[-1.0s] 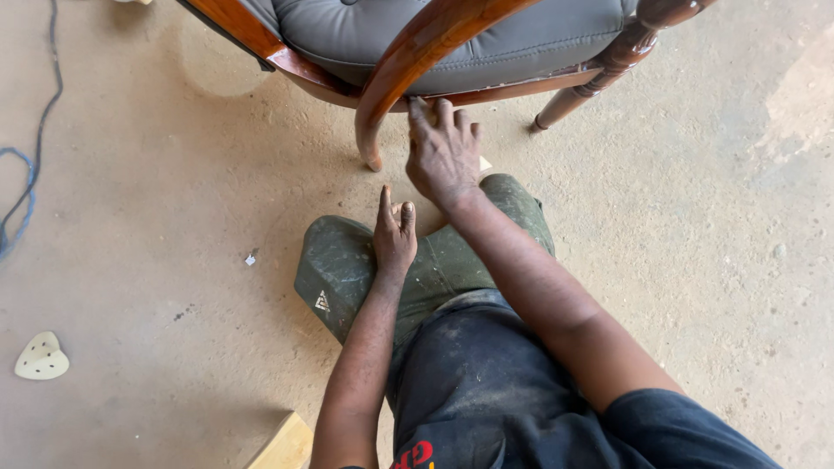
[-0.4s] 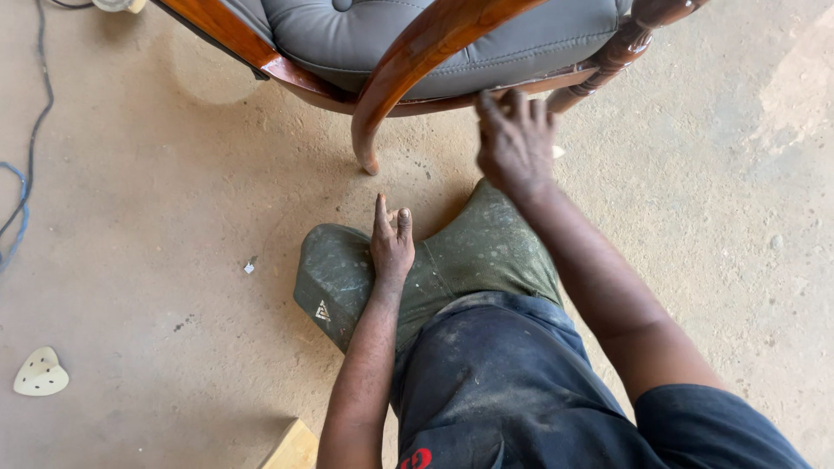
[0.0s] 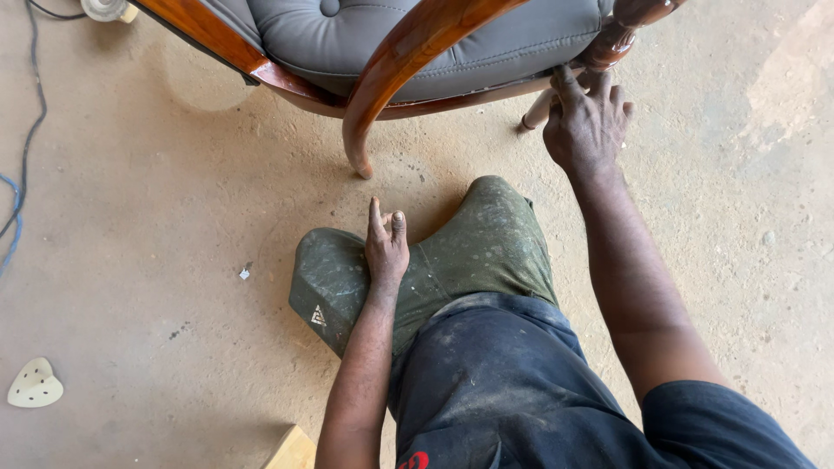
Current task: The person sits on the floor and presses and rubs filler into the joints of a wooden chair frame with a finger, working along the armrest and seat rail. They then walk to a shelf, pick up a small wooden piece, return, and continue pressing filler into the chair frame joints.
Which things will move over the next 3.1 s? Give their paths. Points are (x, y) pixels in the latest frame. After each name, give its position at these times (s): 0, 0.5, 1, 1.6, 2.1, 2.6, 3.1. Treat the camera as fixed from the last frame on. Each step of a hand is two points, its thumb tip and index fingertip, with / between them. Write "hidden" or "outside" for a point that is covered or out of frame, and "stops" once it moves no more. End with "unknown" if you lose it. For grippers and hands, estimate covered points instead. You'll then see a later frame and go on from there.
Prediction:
right hand: (565, 98)/(561, 62) (562, 100)/(554, 74) (476, 129)/(479, 90) (402, 146)/(388, 103) (543, 115)/(530, 78) (500, 123)/(494, 84) (517, 118)/(516, 68)

